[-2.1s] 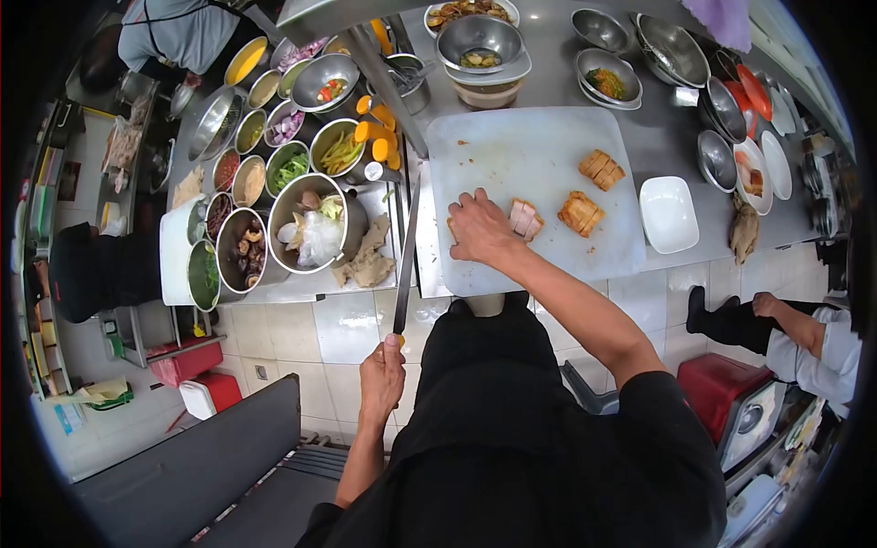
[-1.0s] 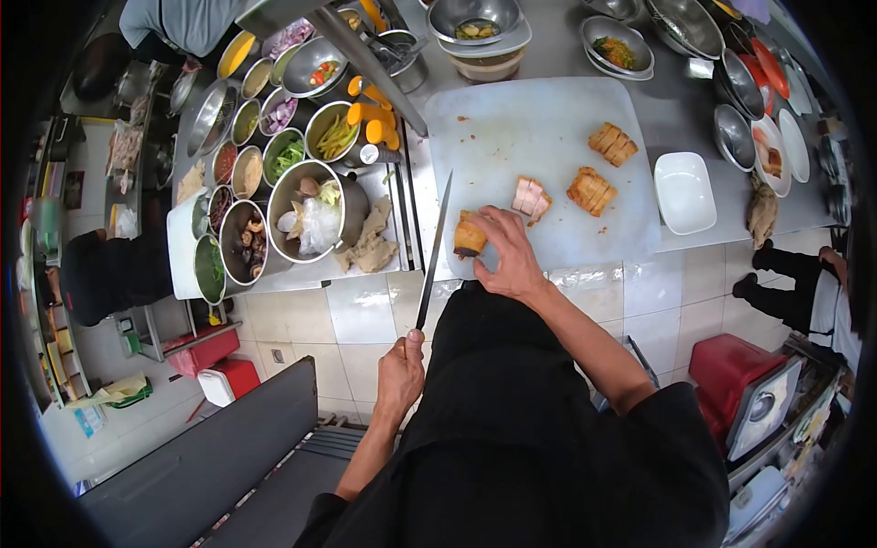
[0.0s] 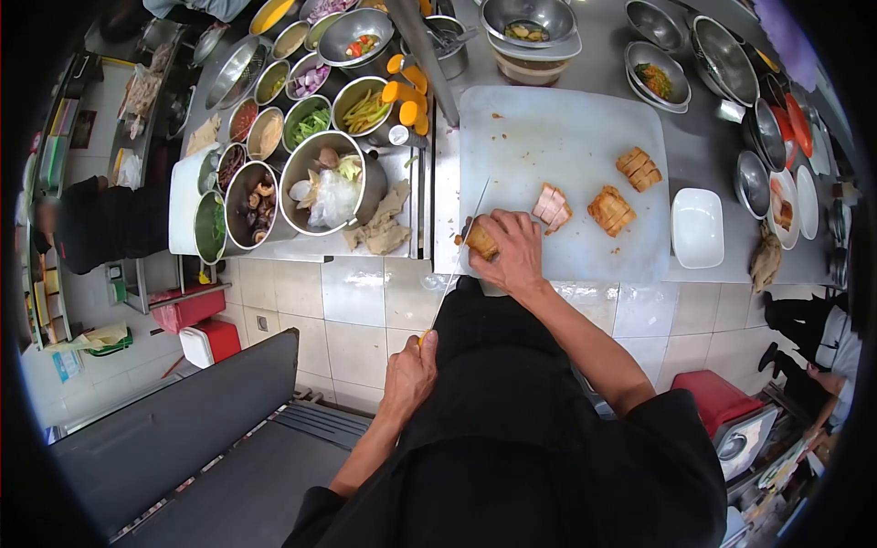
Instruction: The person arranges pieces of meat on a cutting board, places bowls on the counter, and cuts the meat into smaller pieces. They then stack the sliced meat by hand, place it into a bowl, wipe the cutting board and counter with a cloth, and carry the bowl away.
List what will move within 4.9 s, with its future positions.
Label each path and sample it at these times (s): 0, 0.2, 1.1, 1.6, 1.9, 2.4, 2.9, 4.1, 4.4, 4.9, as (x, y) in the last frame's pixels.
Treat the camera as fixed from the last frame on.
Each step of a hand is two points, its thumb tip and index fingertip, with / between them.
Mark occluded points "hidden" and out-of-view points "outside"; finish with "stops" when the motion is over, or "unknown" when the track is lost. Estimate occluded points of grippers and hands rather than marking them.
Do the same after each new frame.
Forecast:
long knife with yellow handle: (454, 269) (451, 266) (395, 264) (358, 292) (348, 275) (446, 265) (459, 278) (465, 261) (398, 297) (405, 254)
small dark meat scrap: (459, 240) (459, 240) (407, 214) (392, 217) hidden hidden hidden hidden hidden hidden
left hand: (431, 328)/(423, 348) (429, 317)/(422, 340) (381, 319)/(385, 338) (353, 354)/(372, 362) (344, 343)/(367, 358) (416, 319)/(415, 333) (432, 327)/(418, 347) (439, 309)/(436, 332) (376, 344)/(382, 380) (399, 266)/(388, 260)
right hand: (479, 247)/(481, 218) (476, 246)/(479, 216) (445, 239)/(429, 206) (412, 217)/(411, 210) (394, 206)/(403, 179) (495, 251)/(507, 213) (493, 253)/(499, 221) (493, 257)/(505, 224) (467, 254)/(471, 218) (515, 264)/(527, 242)

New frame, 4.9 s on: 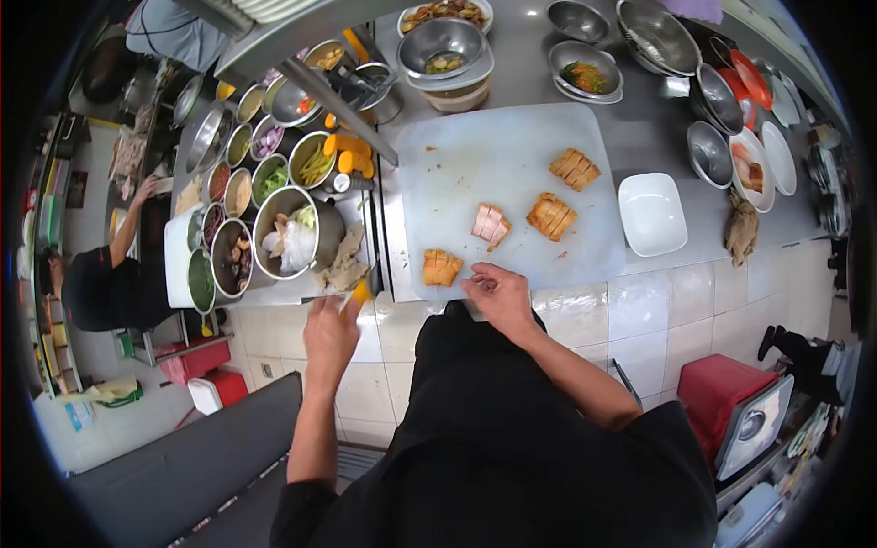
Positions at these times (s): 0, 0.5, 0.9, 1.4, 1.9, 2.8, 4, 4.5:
long knife with yellow handle: (362, 288) (353, 223) stops
golden roast pork chunk: (441, 267) (437, 266) (442, 267) (487, 235) (539, 232) (546, 218) (533, 256) (531, 256)
pink sliced pork belly piece: (491, 225) (491, 225) (491, 225) (493, 214) (548, 212) (557, 196) (540, 232) (539, 232)
golden sliced roast pork piece: (551, 216) (551, 216) (551, 216) (551, 216) (551, 216) (564, 200) (549, 231) (549, 232)
left hand: (352, 299)/(343, 294) (424, 258)/(416, 253) (432, 264)/(426, 261) (477, 223)/(471, 217) (537, 224)/(531, 212) (545, 207)/(542, 198) (528, 247)/(522, 225) (531, 244)/(539, 213)
right hand: (461, 283)/(473, 261) (448, 266)/(457, 267) (453, 267)/(463, 265) (503, 236)/(513, 239) (554, 239)/(565, 233) (560, 225)/(573, 219) (546, 257)/(564, 241) (544, 255)/(568, 229)

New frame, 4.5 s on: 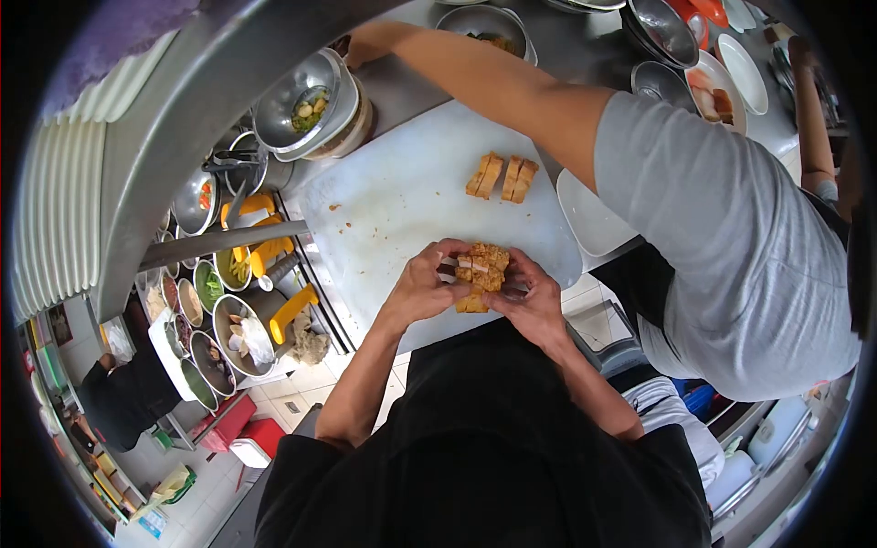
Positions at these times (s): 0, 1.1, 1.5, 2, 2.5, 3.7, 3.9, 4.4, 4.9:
golden roast pork chunk: (473, 290) (481, 227) (577, 226) (595, 219) (584, 214) stops
pink sliced pork belly piece: (473, 267) (491, 195) (591, 202) (606, 198) hidden hidden hidden hidden hidden
golden sliced roast pork piece: (486, 258) (503, 188) (606, 201) (616, 201) stops
golden sliced roast pork piece: (502, 178) (508, 168) (620, 181) (634, 190) stops
brown wiping cloth: (716, 171) (716, 171) (716, 171) (716, 171) (713, 163) (405, 174) (359, 231) (418, 213) (620, 371)
left hand: (467, 284)/(468, 245) (478, 213)/(482, 173) (582, 209)/(598, 171) (594, 209)/(622, 167) (532, 228)/(546, 170) (466, 442)/(467, 438) (467, 443)/(470, 440) (461, 443)/(465, 440) (510, 335)/(513, 328)
right hand: (484, 293)/(507, 247) (496, 219)/(524, 179) (586, 228)/(636, 198) (616, 226)/(663, 211) (712, 171)/(726, 161) (399, 147)/(388, 127) (347, 225)/(332, 222) (410, 194)/(394, 174) (614, 333)/(612, 313)

